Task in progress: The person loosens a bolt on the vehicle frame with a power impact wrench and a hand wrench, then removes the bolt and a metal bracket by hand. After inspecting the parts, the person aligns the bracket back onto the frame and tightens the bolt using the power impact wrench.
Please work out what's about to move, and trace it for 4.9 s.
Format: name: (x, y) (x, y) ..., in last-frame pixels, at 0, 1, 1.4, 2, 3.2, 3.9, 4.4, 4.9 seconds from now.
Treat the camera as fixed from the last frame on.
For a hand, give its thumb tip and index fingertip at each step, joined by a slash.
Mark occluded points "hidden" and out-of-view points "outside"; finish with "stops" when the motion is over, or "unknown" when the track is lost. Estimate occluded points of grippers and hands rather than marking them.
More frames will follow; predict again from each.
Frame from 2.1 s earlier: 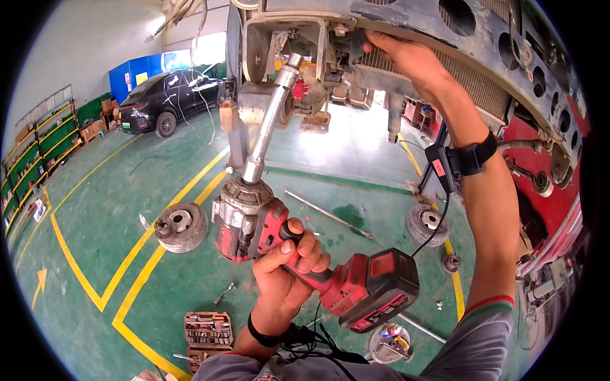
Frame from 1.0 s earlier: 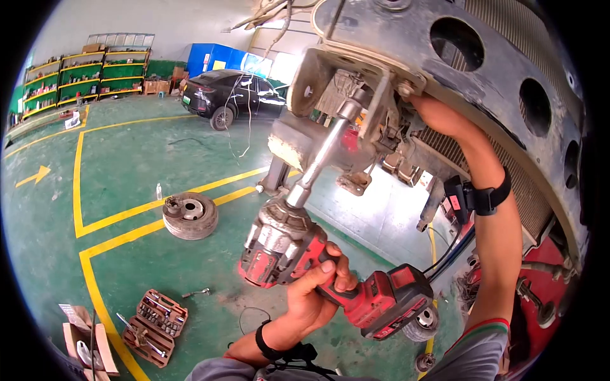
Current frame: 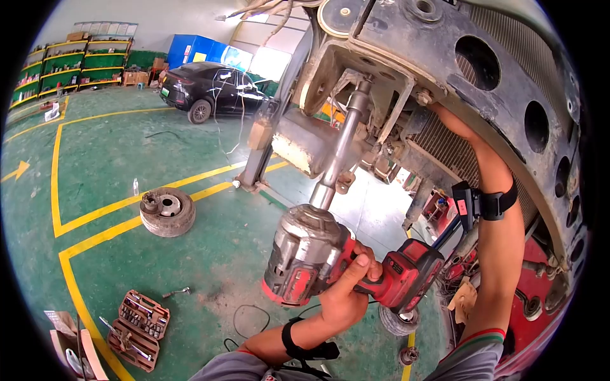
red cordless impact wrench with socket extension: (332, 259) (335, 254) (335, 254) (336, 251) (330, 230) (326, 234) (325, 238) (332, 232)
left hand: (360, 257)/(361, 247) (366, 255)/(370, 244) (363, 252)/(367, 246) (364, 249)/(367, 243) (350, 238)/(358, 231) (347, 243)/(351, 242) (354, 246)/(358, 241) (352, 240)/(360, 236)
right hand: (422, 99)/(419, 85) (417, 93)/(414, 80) (411, 92)/(411, 82) (411, 95)/(411, 87) (417, 98)/(415, 105) (417, 101)/(418, 96) (411, 94)/(412, 95) (409, 96)/(406, 93)

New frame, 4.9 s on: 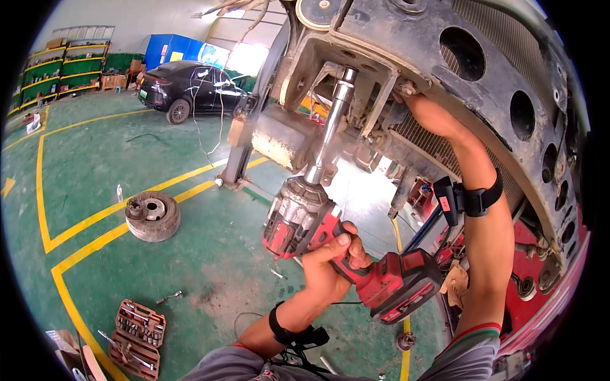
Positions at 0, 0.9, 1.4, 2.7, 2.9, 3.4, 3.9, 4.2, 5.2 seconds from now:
red cordless impact wrench with socket extension: (321, 229) (315, 228) (316, 228) (317, 226) (317, 226) (315, 226) (307, 256) (297, 273) (287, 303)
long dark metal ring wrench: hidden hidden hidden hidden hidden hidden (435, 150) (425, 142) (421, 151)
left hand: (343, 236)/(350, 231) (339, 235)/(347, 228) (341, 236)/(347, 227) (339, 233)/(345, 225) (340, 234)/(343, 233) (340, 234)/(346, 228) (329, 263)/(333, 250) (315, 292)/(324, 278) (318, 315)/(323, 295)
right hand: (392, 88)/(388, 85) (399, 90)/(393, 89) (395, 85)/(390, 81) (400, 97)/(392, 87) (396, 96)/(394, 91) (391, 92)/(387, 81) (443, 93)/(435, 92) (444, 64)/(420, 61) (422, 81)/(398, 58)

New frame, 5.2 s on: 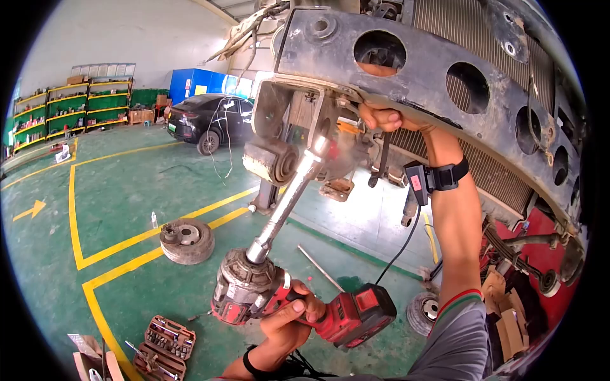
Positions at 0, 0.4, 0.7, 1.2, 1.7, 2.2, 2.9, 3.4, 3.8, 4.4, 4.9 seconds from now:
red cordless impact wrench with socket extension: (270, 290) (291, 279) (303, 267) (314, 262) (319, 256) (324, 257) (321, 254) (319, 255) stops
left hand: (295, 302)/(304, 286) (322, 279)/(322, 265) (331, 266)/(330, 253) (345, 259)/(343, 246) (346, 262)/(347, 250) (348, 270)/(356, 260) (350, 261)/(352, 252) (346, 260)/(348, 251) (345, 262)/(349, 252) (341, 259)/(344, 251) (340, 260)/(344, 250)
right hand: (371, 90)/(347, 76) (368, 89)/(355, 94) (370, 86)/(369, 122) (370, 89)/(370, 123) (369, 94)/(369, 124) (368, 94)/(371, 120) (370, 101)/(370, 128) (370, 103)/(360, 116) (372, 96)/(373, 127) (368, 98)/(370, 131) (370, 102)/(370, 126)

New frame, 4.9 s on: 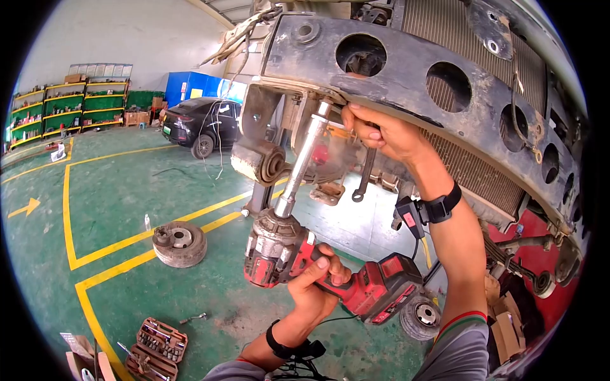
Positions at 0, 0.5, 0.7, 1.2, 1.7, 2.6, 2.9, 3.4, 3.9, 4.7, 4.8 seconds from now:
red cordless impact wrench with socket extension: (298, 254) (297, 253) (298, 251) (296, 257) (299, 252) (286, 282) (254, 283) (225, 286) stops
long dark metal ring wrench: (369, 162) (369, 190) (378, 192) (401, 255) (466, 289) (325, 226) (365, 209) (322, 200) (332, 210) stops
left hand: (322, 259)/(327, 251) (322, 259)/(326, 251) (321, 261)/(327, 253) (322, 259)/(327, 253) (324, 261)/(332, 254) (287, 296)/(299, 296) (261, 298)/(273, 297) (232, 304)/(245, 302) stops
right hand: (352, 103)/(351, 126) (334, 116)/(330, 129) (353, 125)/(344, 143) (446, 227)/(438, 241) (539, 265)/(511, 275) (439, 244)/(430, 254) (353, 118)/(351, 129) (342, 103)/(341, 114) (344, 103)/(337, 117) stops

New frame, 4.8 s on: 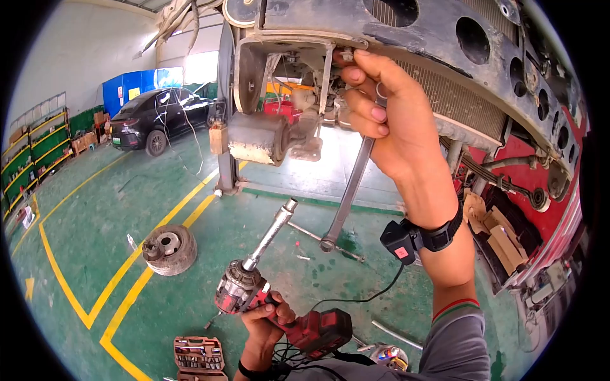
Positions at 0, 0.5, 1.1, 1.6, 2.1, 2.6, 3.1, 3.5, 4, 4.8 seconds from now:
red cordless impact wrench with socket extension: (254, 291) (253, 297) outside hidden hidden outside outside outside outside (227, 371)
long dark metal ring wrench: (356, 173) (361, 196) (333, 302) (289, 345) outside hidden hidden hidden hidden hidden
left hand: (267, 305)/(277, 297) (265, 309)/(275, 300) outside unknown
right hand: (365, 55)/(358, 69) (377, 81)/(366, 84) (344, 271)/(348, 272) (296, 330)/(296, 329) (280, 341)/(279, 343) outside outside outside outside (218, 377)/(215, 369)

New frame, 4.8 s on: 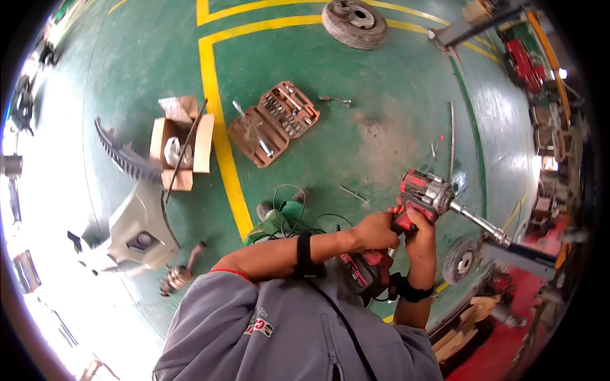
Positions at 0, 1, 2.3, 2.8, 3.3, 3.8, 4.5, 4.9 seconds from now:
red cordless impact wrench with socket extension: (417, 210) (428, 264) outside outside outside (422, 369) (547, 296) (562, 282)
left hand: (399, 242)/(390, 234) (407, 262)/(410, 251) (396, 228)/(392, 228) (395, 266)/(390, 267) (425, 273)/(421, 275) (531, 275)/(534, 282) unknown
right hand: (416, 212)/(412, 197) (426, 273)/(439, 250) outside outside outside (419, 365)/(424, 362) (540, 271)/(548, 260) (562, 248)/(568, 238)

